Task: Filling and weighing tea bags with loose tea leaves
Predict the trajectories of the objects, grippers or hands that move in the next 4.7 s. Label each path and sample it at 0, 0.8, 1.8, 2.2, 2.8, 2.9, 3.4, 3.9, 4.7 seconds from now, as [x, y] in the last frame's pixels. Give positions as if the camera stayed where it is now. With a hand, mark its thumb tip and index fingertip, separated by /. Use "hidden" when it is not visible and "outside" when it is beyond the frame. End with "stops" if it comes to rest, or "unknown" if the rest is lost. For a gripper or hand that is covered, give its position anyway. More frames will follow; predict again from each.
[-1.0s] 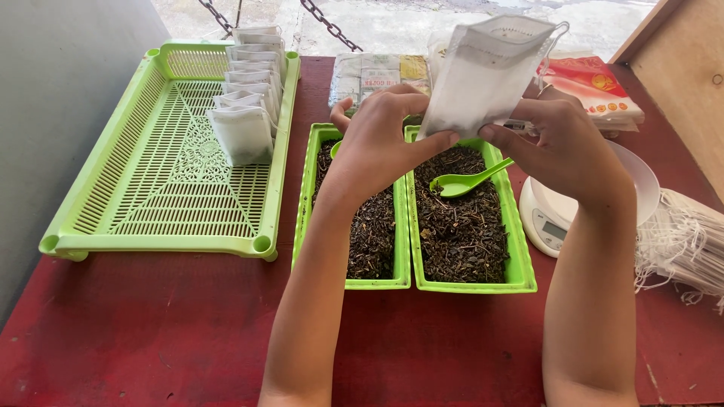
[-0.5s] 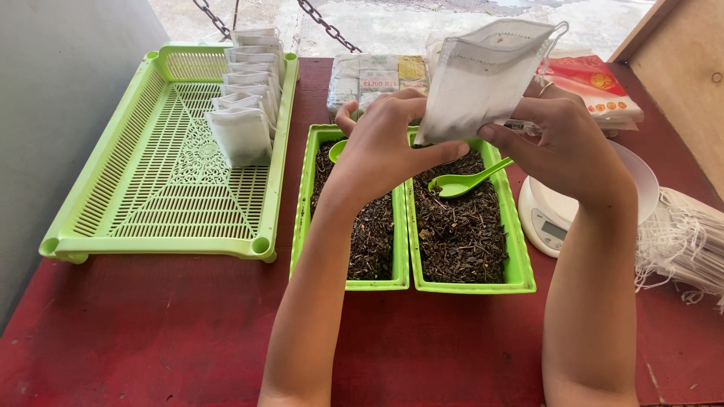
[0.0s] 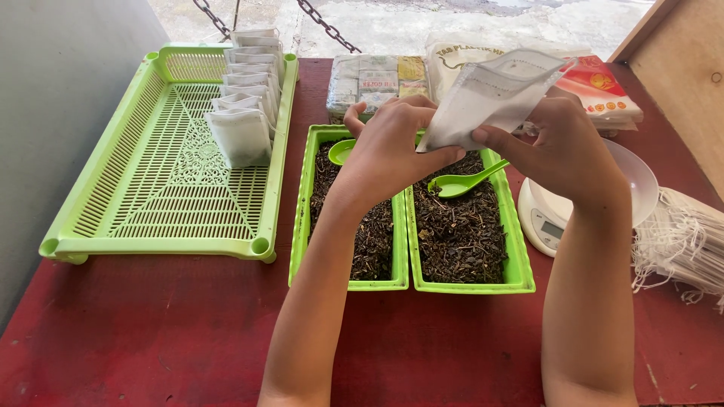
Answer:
white drawstring tea bag: [484, 99] [481, 116] [469, 140] [474, 145] [466, 153] [460, 151] [452, 160] stops
left hand: [465, 152]/[441, 154] [464, 138]/[450, 145] [458, 133]/[450, 121] [479, 141]/[460, 122] [453, 132]/[453, 126] [448, 129]/[447, 127] [454, 133]/[453, 137] [461, 138]/[435, 116] [446, 126]/[444, 129]
right hand: [477, 135]/[476, 125] [476, 133]/[477, 126] [477, 137]/[474, 124] [475, 131]/[482, 132] [545, 78]/[500, 86] [537, 79]/[509, 84] [474, 140]/[463, 124] [472, 137]/[476, 134] [470, 141]/[471, 133]

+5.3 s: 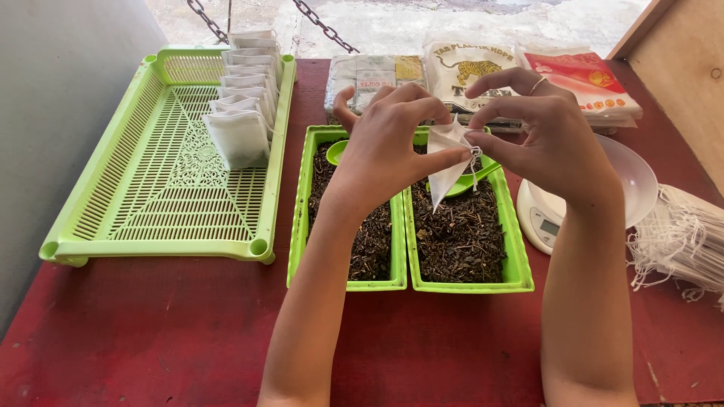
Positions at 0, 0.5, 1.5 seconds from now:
left hand: [473, 155]/[448, 134] [451, 132]/[443, 135] [451, 134]/[450, 141]

